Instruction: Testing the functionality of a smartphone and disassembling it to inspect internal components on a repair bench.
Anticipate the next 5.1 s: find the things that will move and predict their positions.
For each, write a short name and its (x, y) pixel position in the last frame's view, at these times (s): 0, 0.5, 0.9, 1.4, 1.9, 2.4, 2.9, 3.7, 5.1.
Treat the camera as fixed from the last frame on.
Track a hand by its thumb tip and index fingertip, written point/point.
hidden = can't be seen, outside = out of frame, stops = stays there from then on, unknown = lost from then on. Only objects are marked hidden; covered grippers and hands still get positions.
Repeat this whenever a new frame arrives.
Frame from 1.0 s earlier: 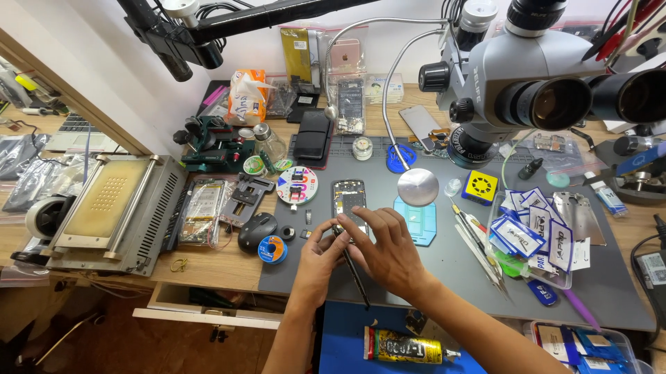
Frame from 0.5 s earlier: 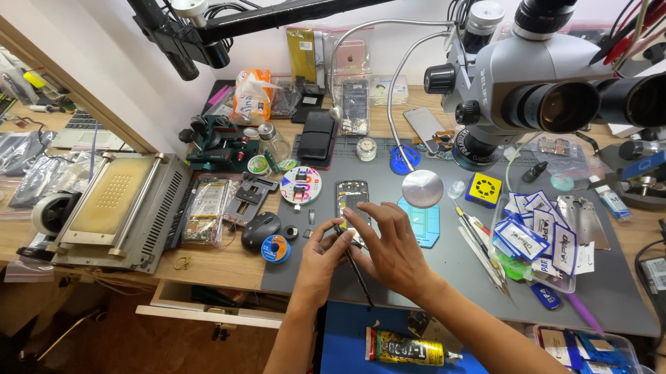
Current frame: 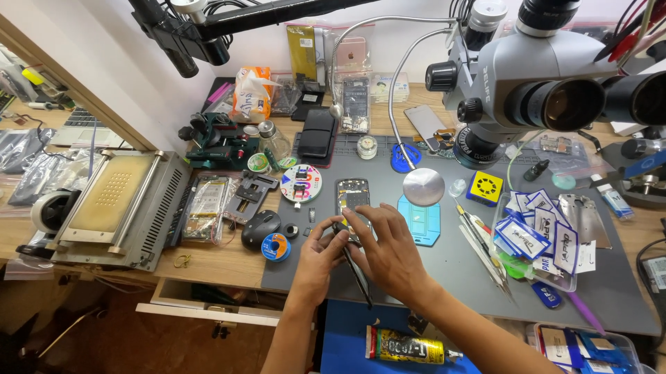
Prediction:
phone chassis with silver plate: (354, 266) (345, 269) (350, 269) (353, 266) (352, 268) (352, 265) (344, 262) (314, 266) (316, 271)
phone display panel with copper back: (357, 260) (360, 250) (357, 253) hidden hidden hidden (352, 235) (355, 206) (351, 203)
left hand: (347, 232)/(342, 219) (322, 229)/(334, 218) (331, 230)/(338, 219) (339, 232)/(337, 220) (340, 231)/(337, 220) (338, 231)/(336, 223) (331, 227)/(317, 207) (288, 235)/(304, 231) (288, 239)/(301, 232)
right hand: (350, 242)/(343, 211) (360, 281)/(359, 243) (347, 252)/(344, 226) (351, 238)/(337, 213) (345, 241)/(326, 217) (344, 238)/(331, 208) (368, 243)/(370, 240) (364, 207)/(373, 200) (357, 235)/(368, 197)

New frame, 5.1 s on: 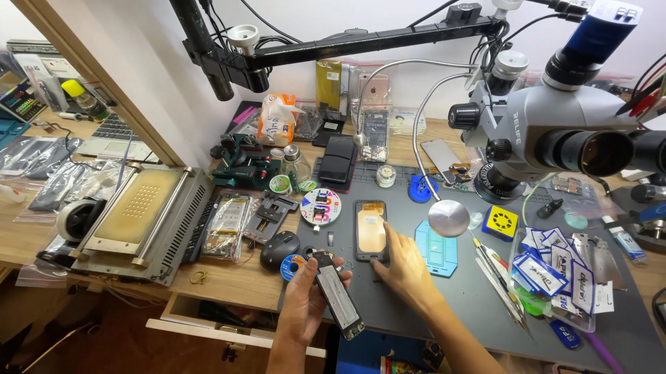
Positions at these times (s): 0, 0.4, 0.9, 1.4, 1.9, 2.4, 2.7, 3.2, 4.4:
phone chassis with silver plate: (337, 296) (350, 293) (376, 272) (377, 267) (379, 260) (385, 250) (383, 251) (374, 251) (333, 252)
phone display panel with copper back: (370, 230) (368, 211) stops
thin red-handled tool: (501, 262) (501, 262) (501, 262) (501, 262) (501, 262) (501, 262) (501, 262) (501, 262) (512, 280)
left hand: (312, 261)/(323, 255) (322, 260)/(337, 252) (351, 245)/(359, 245) (340, 252)/(374, 233) (343, 251)/(373, 225) (387, 261)/(383, 234) (395, 269)/(394, 244) (398, 270)/(401, 251) (361, 266)/(338, 237)
right hand: (374, 262)/(386, 225) (370, 240)/(384, 209) (387, 322)/(393, 278) (410, 322)/(419, 276) (400, 309)/(421, 266) (406, 296)/(432, 258) (406, 294)/(429, 255) (410, 283)/(411, 269) (553, 312)/(553, 307)

